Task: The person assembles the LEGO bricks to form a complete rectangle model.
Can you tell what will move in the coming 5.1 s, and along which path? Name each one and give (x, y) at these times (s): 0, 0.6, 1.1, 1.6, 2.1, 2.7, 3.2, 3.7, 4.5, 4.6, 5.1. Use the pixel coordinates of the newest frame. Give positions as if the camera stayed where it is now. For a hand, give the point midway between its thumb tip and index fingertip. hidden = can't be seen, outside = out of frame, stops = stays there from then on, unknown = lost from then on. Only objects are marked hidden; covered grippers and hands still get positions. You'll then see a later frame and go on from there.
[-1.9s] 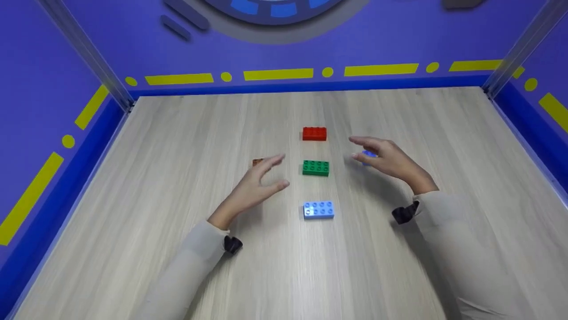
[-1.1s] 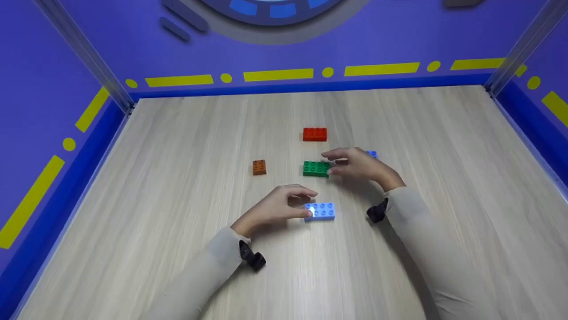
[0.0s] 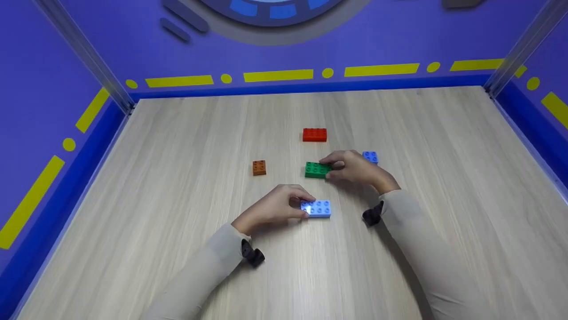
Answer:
long light blue brick: (315, 209) (309, 202) (304, 198) (303, 193) (302, 189) stops
green brick: (319, 170) (325, 172) (329, 176) (333, 179) (335, 182) stops
left hand: (316, 211) (310, 206) (304, 201) (303, 197) (303, 192) (305, 190) stops
right hand: (326, 173) (334, 175) (338, 179) (343, 182) (345, 185) (345, 188) (344, 188) (342, 188) (340, 190) (340, 189) (335, 164)

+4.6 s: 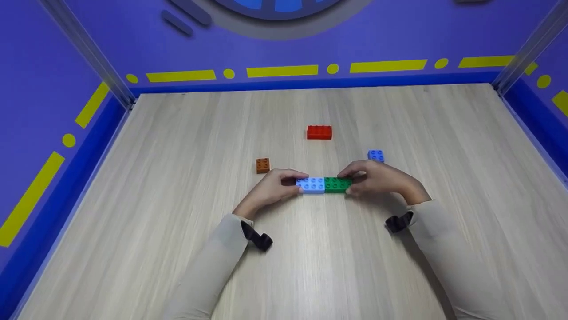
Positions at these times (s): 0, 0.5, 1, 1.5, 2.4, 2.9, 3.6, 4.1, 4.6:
red brick: (319, 132) (319, 132) (319, 132) (319, 132) (319, 133) (320, 138) (322, 143) (324, 147) (325, 153)
right hand: (346, 188) (341, 163) (334, 142) (330, 136) (327, 139) (328, 144) (329, 148) (331, 151) (332, 156)

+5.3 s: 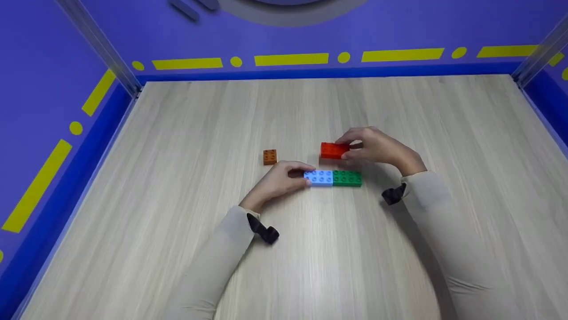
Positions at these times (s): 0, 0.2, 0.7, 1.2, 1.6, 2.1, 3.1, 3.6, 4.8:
red brick: (335, 151) (334, 153) (335, 158) (335, 164) (336, 167) (334, 170) stops
right hand: (342, 157) (342, 159) (342, 163) (342, 169) (343, 172) (341, 175) (339, 178) stops

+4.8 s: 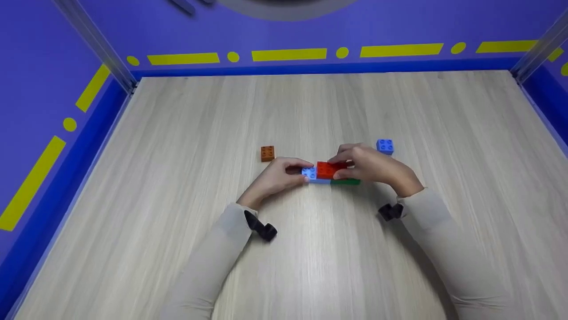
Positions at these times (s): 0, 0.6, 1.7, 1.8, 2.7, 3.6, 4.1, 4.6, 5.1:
left hand: (314, 177) (314, 177) (314, 176) (314, 176) (313, 174) (289, 157) (279, 155) (275, 157) (275, 157)

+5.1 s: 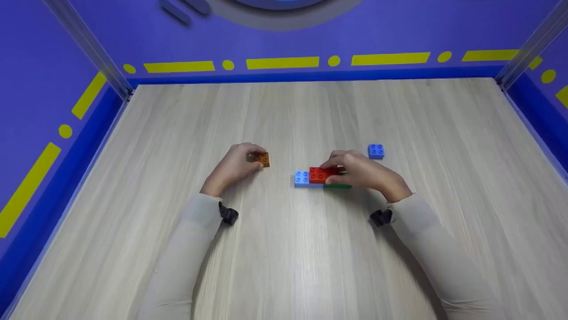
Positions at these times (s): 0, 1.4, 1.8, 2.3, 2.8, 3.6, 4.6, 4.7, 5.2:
small brown brick: (263, 160) (284, 164) (291, 167) (296, 170) (299, 174) stops
left hand: (269, 162) (289, 167) (296, 170) (302, 173) (305, 176) stops

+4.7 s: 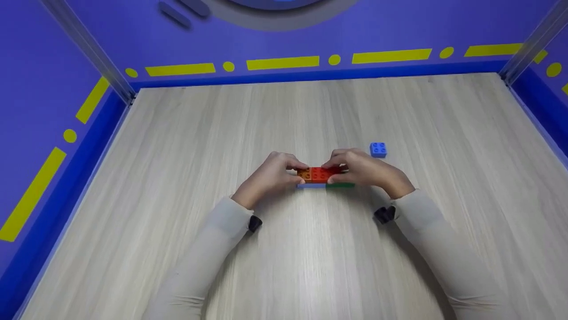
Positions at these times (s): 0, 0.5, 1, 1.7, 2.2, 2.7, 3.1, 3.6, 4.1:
small blue square brick: (378, 149) (378, 149) (378, 149) (378, 149) (378, 149) (378, 149) (378, 149) (374, 152) (369, 157)
right hand: (328, 180) (329, 180) (329, 181) (349, 160) (372, 151) (380, 153) (380, 153) (375, 156) (371, 160)

